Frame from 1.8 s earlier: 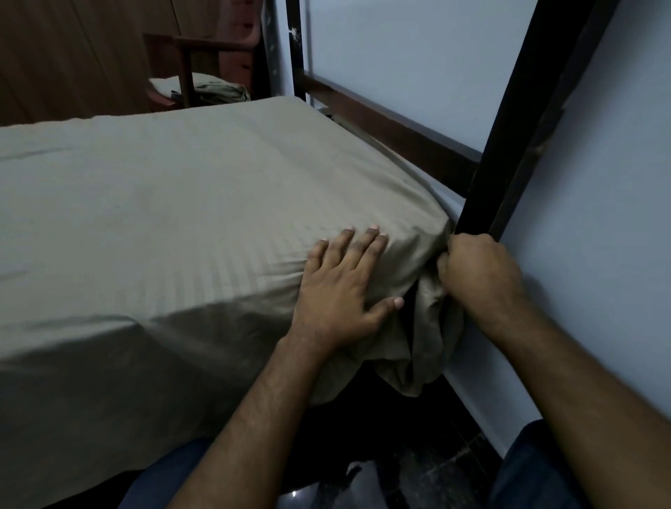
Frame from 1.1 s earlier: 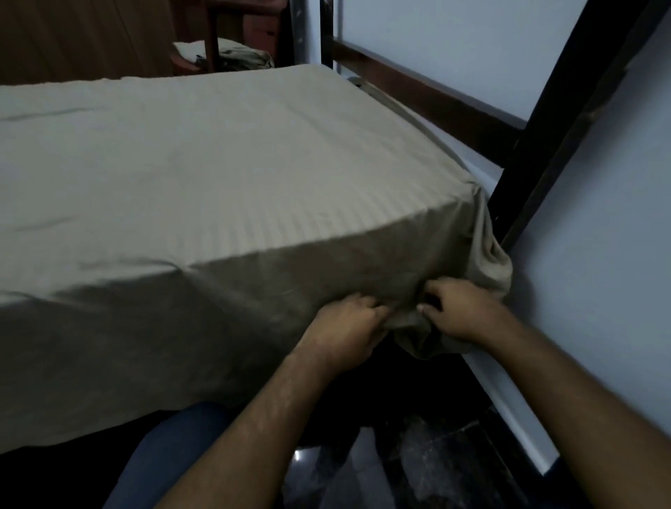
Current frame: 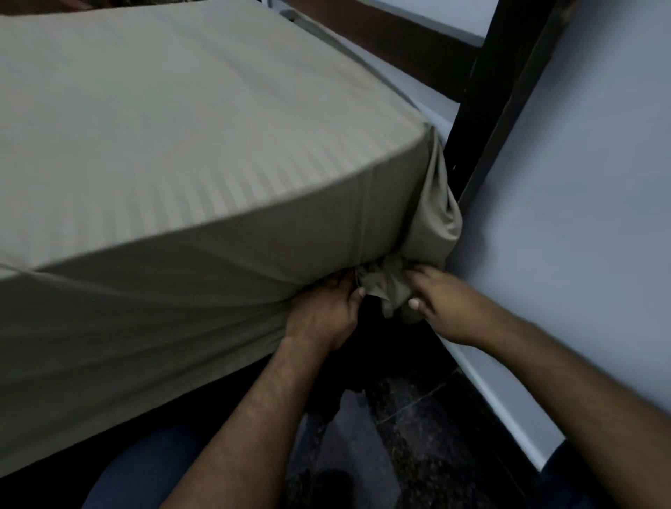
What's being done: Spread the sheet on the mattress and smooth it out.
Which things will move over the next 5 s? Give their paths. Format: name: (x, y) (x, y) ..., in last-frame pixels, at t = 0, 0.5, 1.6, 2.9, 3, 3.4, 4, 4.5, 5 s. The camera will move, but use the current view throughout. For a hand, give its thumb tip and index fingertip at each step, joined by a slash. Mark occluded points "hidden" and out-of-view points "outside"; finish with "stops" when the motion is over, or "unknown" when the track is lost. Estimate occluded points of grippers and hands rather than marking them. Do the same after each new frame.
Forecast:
beige striped bed sheet: (204, 189) (207, 187) (202, 189) (178, 204) (186, 202) (184, 195) (143, 213) (109, 226) (142, 225)
left hand: (363, 287)/(351, 276) (373, 305)/(362, 283) (351, 287)/(362, 270) (328, 306)/(307, 306) (332, 303)/(307, 310) (329, 322)/(312, 300) (249, 337)/(234, 340) (187, 367)/(191, 358) (217, 357)/(199, 343)
right hand: (414, 303)/(409, 283) (376, 270)/(378, 269) (377, 303)/(381, 270) (378, 276)/(388, 280) (373, 274)/(380, 276) (366, 278)/(371, 266) (320, 304)/(322, 306) (245, 336)/(241, 329) (243, 335)/(238, 315)

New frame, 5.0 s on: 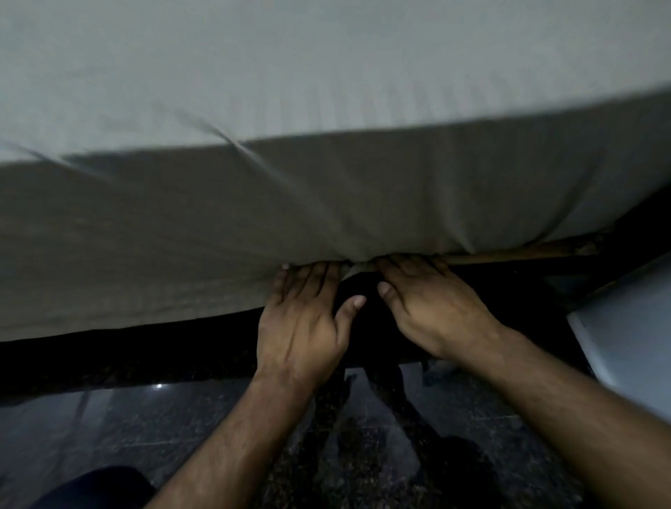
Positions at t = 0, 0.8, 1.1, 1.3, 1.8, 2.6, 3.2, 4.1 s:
beige striped bed sheet: (315, 136) (352, 120) (332, 119) (291, 105) (205, 104) (250, 117) (230, 138) (244, 120)
left hand: (355, 293)/(332, 273) (423, 268)/(393, 281) (389, 261)/(387, 254) (308, 260)/(315, 237) (290, 175)/(280, 219) (262, 222)/(254, 231) (238, 251)/(243, 271) (212, 277)/(197, 289)
right hand: (383, 280)/(375, 258) (483, 285)/(460, 261) (437, 255)/(446, 264) (367, 221)/(361, 182) (312, 188)/(322, 205) (299, 228)/(296, 221) (361, 271)/(376, 276) (333, 296)/(322, 289)

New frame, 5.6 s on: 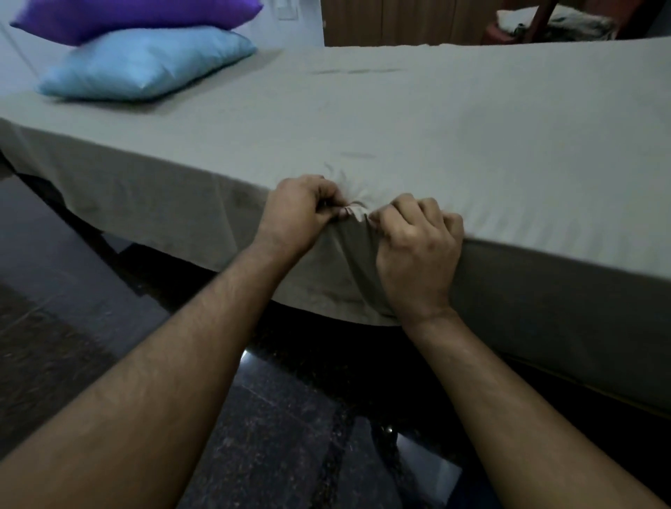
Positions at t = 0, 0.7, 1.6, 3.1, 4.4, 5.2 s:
beige striped bed sheet: (377, 168) (273, 169) (181, 125) (269, 183) (337, 214) (285, 205)
left hand: (344, 214)/(342, 208) (248, 220)/(246, 215) (150, 176)/(152, 143) (269, 290)/(282, 279) (307, 292)/(312, 290) (259, 261)/(251, 279)
right hand: (389, 218)/(384, 222) (328, 222)/(324, 206) (179, 167)/(185, 168) (299, 317)/(301, 283) (341, 311)/(351, 294) (297, 311)/(300, 289)

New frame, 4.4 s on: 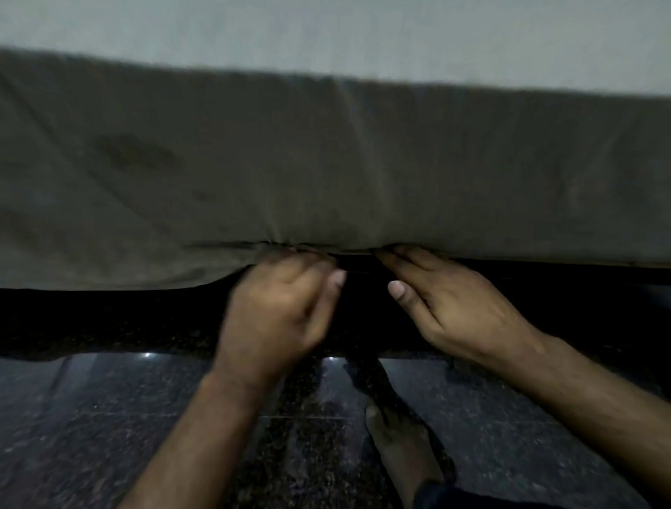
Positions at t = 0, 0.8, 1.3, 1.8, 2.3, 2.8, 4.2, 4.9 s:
beige striped bed sheet: (335, 126) (236, 125) (89, 103) (72, 98) (27, 106) (57, 100) (65, 97) outside
left hand: (330, 271)/(326, 264) (211, 246)/(208, 280) (154, 249)/(160, 258) (128, 255)/(118, 238) (112, 273)/(119, 255) (144, 272)/(145, 243) (75, 250)/(88, 243) outside
right hand: (391, 280)/(378, 249) (323, 305)/(305, 268) (187, 309)/(180, 238) (194, 243)/(165, 220) (167, 285)/(176, 287) (183, 263)/(181, 255) (137, 290)/(121, 235) outside

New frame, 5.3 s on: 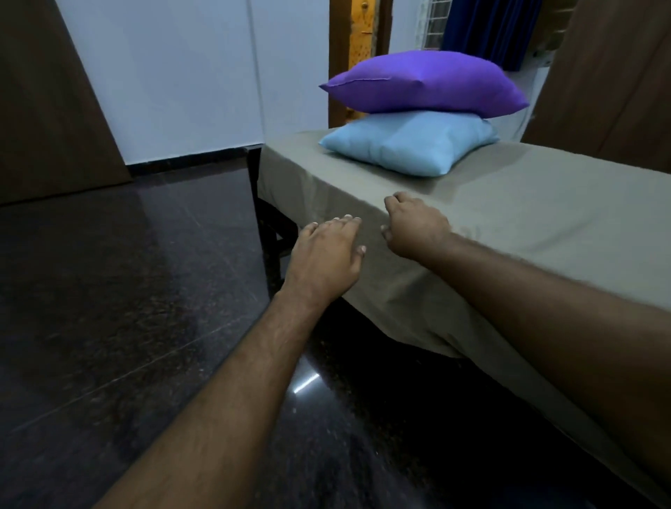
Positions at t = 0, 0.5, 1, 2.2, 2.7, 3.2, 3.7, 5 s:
beige striped bed sheet: (514, 241) (452, 205) (463, 198) (435, 215) (433, 240) (437, 217) (433, 219) (432, 235)
left hand: (359, 244)/(355, 213) (372, 177)/(374, 169) (365, 179)/(359, 185) (362, 187)/(369, 179) (361, 189)/(369, 176) (330, 195)/(351, 186) (332, 219)/(355, 179) (318, 238)/(334, 238)
right hand: (380, 226)/(391, 210) (371, 182)/(377, 175) (368, 177)/(386, 177) (371, 185)/(383, 178) (388, 182)/(396, 187) (350, 191)/(380, 193) (337, 224)/(364, 203) (344, 281)/(357, 274)

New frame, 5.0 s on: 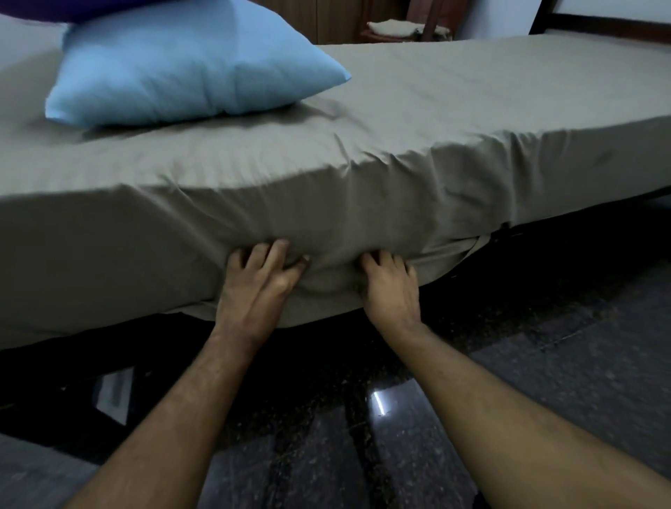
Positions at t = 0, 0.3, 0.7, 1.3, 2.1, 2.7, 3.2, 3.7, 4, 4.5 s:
beige striped bed sheet: (367, 163) (375, 163) (395, 163) (388, 162) (346, 167) (360, 164) (391, 155) (426, 152) (440, 153) (317, 167)
left hand: (288, 277)/(299, 257) (318, 329)/(329, 279) (294, 312)/(310, 281) (291, 325)/(293, 311) (295, 301)/(282, 295) (285, 285)/(273, 306) (393, 276)/(378, 257) (421, 299)/(395, 246) (433, 289)/(398, 245) (285, 306)/(268, 289)
right hand: (358, 288)/(362, 266) (351, 271)/(356, 270) (355, 285)/(365, 286) (344, 298)/(349, 296) (335, 273)/(337, 280) (382, 272)/(378, 258) (446, 260)/(437, 252) (445, 248)/(439, 238) (470, 269)/(446, 239) (306, 305)/(295, 280)

